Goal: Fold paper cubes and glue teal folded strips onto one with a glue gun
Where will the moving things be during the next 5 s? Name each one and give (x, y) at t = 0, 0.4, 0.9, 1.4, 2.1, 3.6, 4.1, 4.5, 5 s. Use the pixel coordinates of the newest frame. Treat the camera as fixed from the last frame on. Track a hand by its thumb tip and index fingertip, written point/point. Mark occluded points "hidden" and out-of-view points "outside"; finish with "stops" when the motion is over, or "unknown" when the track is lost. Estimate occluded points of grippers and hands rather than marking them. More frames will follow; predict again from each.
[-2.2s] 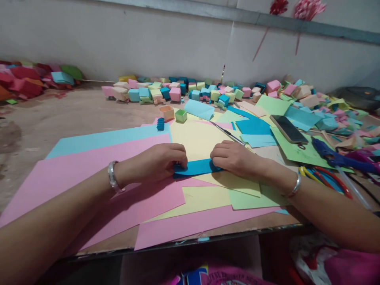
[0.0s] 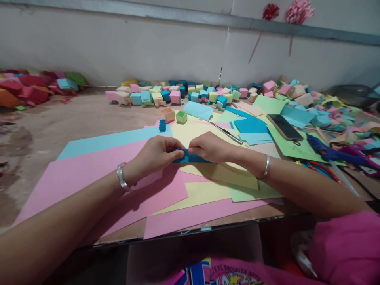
teal paper strip: (190, 157) (188, 157) (184, 144) (184, 141) (188, 136) (185, 136) (183, 134) (184, 136) (188, 137)
left hand: (187, 153)/(186, 156) (188, 154)/(188, 156) (176, 141)/(173, 148) (176, 139)/(167, 148) (182, 144)/(184, 126) (179, 142)/(180, 134) (179, 142)/(176, 146) (180, 143)/(180, 141) (185, 144)/(182, 143)
right hand: (191, 149)/(196, 156) (191, 149)/(195, 155) (198, 136)/(203, 143) (198, 136)/(200, 140) (204, 133)/(206, 138) (196, 139)/(195, 131) (199, 139)/(196, 131) (200, 137)/(199, 133) (200, 137)/(200, 133)

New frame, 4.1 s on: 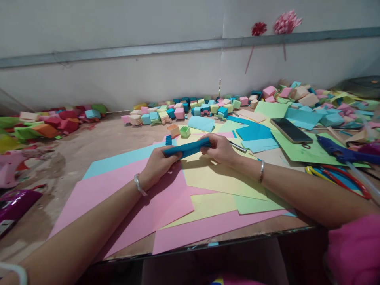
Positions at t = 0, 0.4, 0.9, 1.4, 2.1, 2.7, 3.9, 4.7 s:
teal paper strip: (187, 148) (188, 150) (191, 150) (194, 151) stops
left hand: (183, 156)/(181, 160) (184, 156)/(185, 155) (188, 157)/(186, 156) (178, 150)/(173, 147) (185, 158)/(185, 162) (186, 163)/(189, 162) (182, 158)/(181, 163) (182, 159)/(181, 163)
right hand: (203, 151)/(198, 143) (202, 149)/(201, 145) (203, 149)/(202, 145) (208, 152)/(201, 148) (207, 152)/(201, 144) (203, 159)/(202, 158) (206, 153)/(212, 156) (205, 153)/(209, 154)

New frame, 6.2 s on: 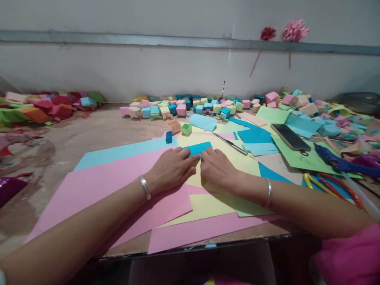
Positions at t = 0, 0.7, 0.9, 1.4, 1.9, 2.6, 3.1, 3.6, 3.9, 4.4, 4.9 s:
teal paper strip: (195, 150) (194, 151) (194, 151) (194, 151) (193, 151) (193, 150) (146, 152) (165, 157) (177, 162) (189, 161) (190, 160)
left hand: (196, 168)/(197, 162) (181, 166)/(168, 173) (191, 165)/(183, 168) (185, 157)/(174, 162) (186, 162)/(186, 165) (182, 155)/(184, 157) (180, 152)/(182, 155) (155, 157)/(167, 144) (174, 156)/(179, 149) (185, 160)/(182, 164) (177, 159)/(175, 166)
right hand: (204, 173)/(207, 174) (207, 172)/(208, 173) (207, 170)/(208, 174) (206, 172)/(208, 174) (207, 173)/(211, 174) (189, 168)/(199, 161) (201, 160)/(197, 162) (200, 161)/(196, 166) (197, 166)/(188, 153) (203, 161)/(200, 164) (203, 159)/(205, 162)

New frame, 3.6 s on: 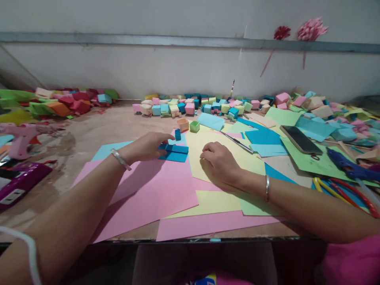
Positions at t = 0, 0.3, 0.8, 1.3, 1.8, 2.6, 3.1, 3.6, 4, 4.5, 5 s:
teal paper strip: (173, 153) (184, 158) (196, 158) (197, 156) (196, 157) (194, 156) (194, 156) (195, 157) (195, 157) (194, 157) (197, 157)
left hand: (164, 152)/(175, 141) (182, 152)/(187, 145) (192, 156)/(189, 160) (185, 155)/(182, 162) (186, 160)/(181, 163) (184, 157)/(172, 164) (184, 158)/(172, 164) (184, 158)/(174, 164) (183, 157)/(173, 163) (184, 157)/(183, 158) (180, 162)/(184, 169)
right hand: (206, 159)/(202, 163) (204, 162)/(196, 150) (209, 159)/(207, 161) (210, 157)/(211, 160) (211, 157)/(213, 161) (211, 156)/(213, 159) (214, 156)/(212, 159) (211, 155)/(214, 162) (211, 157)/(215, 164) (206, 160)/(207, 164) (211, 174)/(216, 176)

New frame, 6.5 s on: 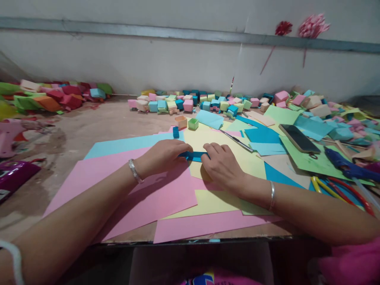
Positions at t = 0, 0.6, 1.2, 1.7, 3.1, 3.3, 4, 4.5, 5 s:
teal paper strip: (195, 156) (197, 153) (197, 151) (197, 149) (195, 135) (185, 140) (191, 152) (195, 150) (195, 151)
left hand: (185, 157)/(189, 155) (187, 152)/(192, 148) (190, 160)/(190, 166) (188, 153)/(183, 160) (196, 144)/(194, 154) (188, 136)/(185, 147) (198, 152)/(191, 158) (197, 152)/(198, 157) (192, 157)/(197, 161)
right hand: (209, 159)/(207, 163) (210, 152)/(205, 154) (196, 160)/(201, 163) (207, 145)/(209, 151) (214, 135)/(214, 139) (204, 149)/(203, 155) (197, 163)/(192, 164) (200, 152)/(205, 159) (200, 152)/(209, 161)

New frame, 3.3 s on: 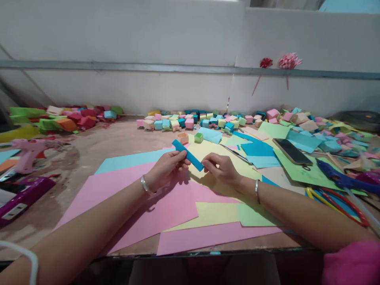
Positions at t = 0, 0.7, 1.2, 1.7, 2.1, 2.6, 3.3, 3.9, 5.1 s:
teal paper strip: (188, 155) (193, 166) (196, 163) (197, 164) (200, 162) (201, 160) (194, 155) (187, 151) (194, 156)
thin metal craft knife: (237, 155) (237, 155) (237, 155) (237, 155) (237, 155) (237, 155) (237, 155) (236, 155) (220, 157)
left hand: (191, 151)/(188, 161) (199, 165)/(193, 172) (199, 165)/(199, 170) (194, 170)/(199, 174) (196, 163)/(195, 171) (196, 162)/(197, 158) (188, 157)/(189, 154) (182, 151)/(184, 152) (189, 157)/(190, 160)
right hand: (205, 163)/(204, 168) (198, 176)/(194, 177) (201, 165)/(206, 172) (202, 165)/(209, 174) (202, 166)/(204, 158) (203, 165)/(206, 167) (207, 159)/(205, 157) (231, 153)/(229, 155) (210, 159)/(207, 159)

